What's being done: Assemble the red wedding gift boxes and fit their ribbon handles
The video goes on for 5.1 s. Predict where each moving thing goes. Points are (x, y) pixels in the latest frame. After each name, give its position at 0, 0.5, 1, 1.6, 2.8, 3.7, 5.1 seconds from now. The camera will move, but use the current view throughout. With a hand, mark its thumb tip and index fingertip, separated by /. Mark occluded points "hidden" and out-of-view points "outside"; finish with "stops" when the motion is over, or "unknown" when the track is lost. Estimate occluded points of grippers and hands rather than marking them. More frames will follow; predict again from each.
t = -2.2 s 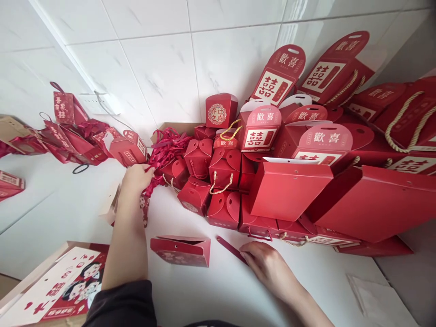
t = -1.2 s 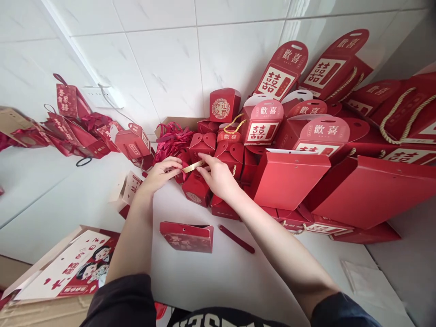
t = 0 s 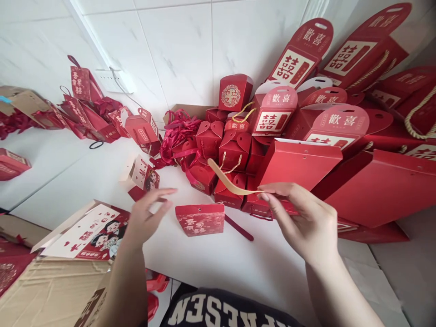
gold strap handle: (230, 184) (269, 167) (315, 170) (273, 211) (345, 218) (280, 203) (278, 208)
white and red gift box with wedding couple portrait: (89, 233) (143, 244) (240, 261) (288, 224) (293, 234) (293, 233) (295, 231)
right hand: (268, 197)/(263, 194) (303, 189)/(303, 184) (362, 194)/(362, 187) (311, 233)/(305, 226) (345, 250)/(359, 251) (305, 241)/(304, 236) (303, 237)/(302, 233)

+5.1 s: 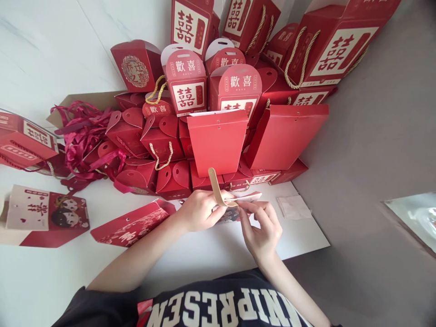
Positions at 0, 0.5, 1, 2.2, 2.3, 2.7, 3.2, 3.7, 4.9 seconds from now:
gold strap handle: (217, 191) (221, 194) (218, 198) (229, 202) (232, 201) (231, 202) (230, 217) (228, 217) (238, 194)
white and red gift box with wedding couple portrait: (235, 205) (235, 205) (235, 205) (233, 228) (234, 228) (233, 230) (233, 232) (233, 231) (236, 207)
left hand: (225, 204)/(234, 201) (227, 206)/(239, 203) (226, 207)/(238, 203) (234, 229)/(231, 218) (233, 227)/(232, 217) (231, 227)/(231, 222) (227, 225)/(225, 220) (227, 223)/(223, 219) (239, 214)/(235, 209)
right hand: (242, 208)/(239, 205) (241, 207)/(237, 206) (241, 210)/(236, 208) (235, 220)/(234, 223) (236, 219)/(235, 222) (239, 204)/(239, 192) (236, 216)/(231, 220) (237, 217)/(232, 222) (241, 206)/(241, 208)

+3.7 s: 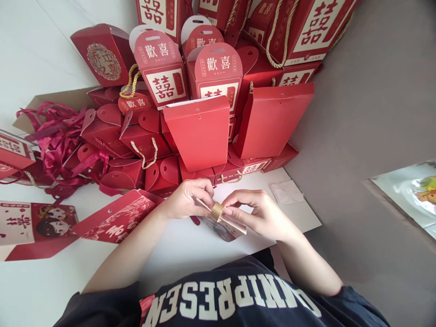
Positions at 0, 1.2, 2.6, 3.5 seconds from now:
gold strap handle: (217, 211) (226, 187) (221, 183) (221, 185)
white and red gift box with wedding couple portrait: (223, 224) (225, 200) (221, 205) (218, 208)
left hand: (217, 216)/(213, 213) (228, 206)/(224, 202) (221, 199)/(217, 194) (221, 198)/(220, 190)
right hand: (225, 210)/(221, 215) (230, 198)/(230, 201) (223, 193)/(224, 194) (226, 190)/(219, 188)

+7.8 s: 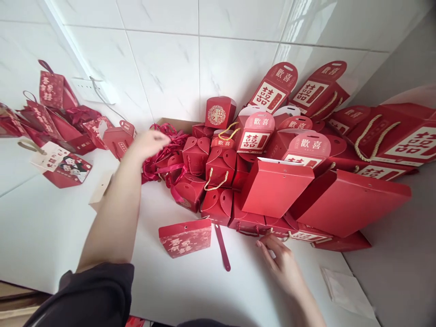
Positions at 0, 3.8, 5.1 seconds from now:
gold strap handle with stud: hidden (154, 145) (270, 205)
left hand: (172, 148)/(168, 147) (162, 139)/(154, 138) (260, 211)/(281, 195)
right hand: (260, 244)/(261, 252) (259, 248)/(259, 257) (278, 216)/(277, 216)

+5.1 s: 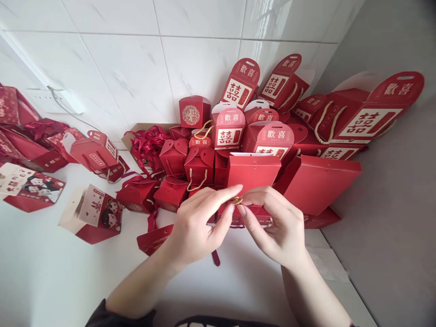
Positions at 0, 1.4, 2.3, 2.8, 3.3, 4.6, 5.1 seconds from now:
white and red gift box with cartoon faces and hearts: (94, 214) (94, 214) (75, 216) (70, 217) (205, 242) (252, 250) (253, 241)
gold strap handle with stud: (236, 200) (241, 246) (254, 227) (265, 221) (297, 300) (298, 264) (275, 256)
left hand: (229, 207)/(243, 190) (247, 255)/(235, 251) (138, 184)/(137, 176) (55, 216)/(53, 220) (175, 230)/(182, 216) (250, 245)/(252, 223) (252, 232)/(257, 230)
right hand: (244, 209)/(241, 210) (252, 246)/(237, 244) (258, 230)/(262, 232) (268, 215)/(278, 214) (300, 301)/(311, 310) (295, 259)/(303, 263) (275, 256)/(277, 257)

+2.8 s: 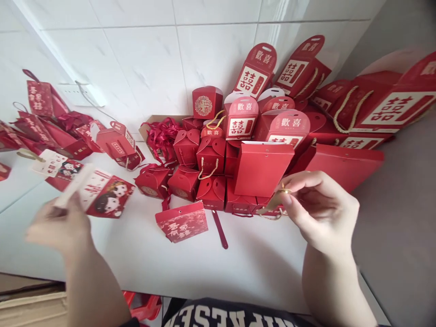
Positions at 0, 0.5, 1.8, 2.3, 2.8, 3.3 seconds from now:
white and red gift box with cartoon faces and hearts: (99, 193) (217, 213) (260, 231) (261, 223) stops
gold strap handle with stud: (274, 200) (301, 268) (305, 246) (282, 239) (267, 227) (269, 227)
left hand: (87, 191)/(86, 195) (191, 199)/(196, 192) (257, 227)/(261, 208) (260, 216)/(265, 216) stops
right hand: (277, 195)/(288, 193) (304, 270)/(314, 275) (302, 242)/(310, 245) (282, 239)/(284, 239) (269, 224)/(267, 223) (270, 223)/(269, 223)

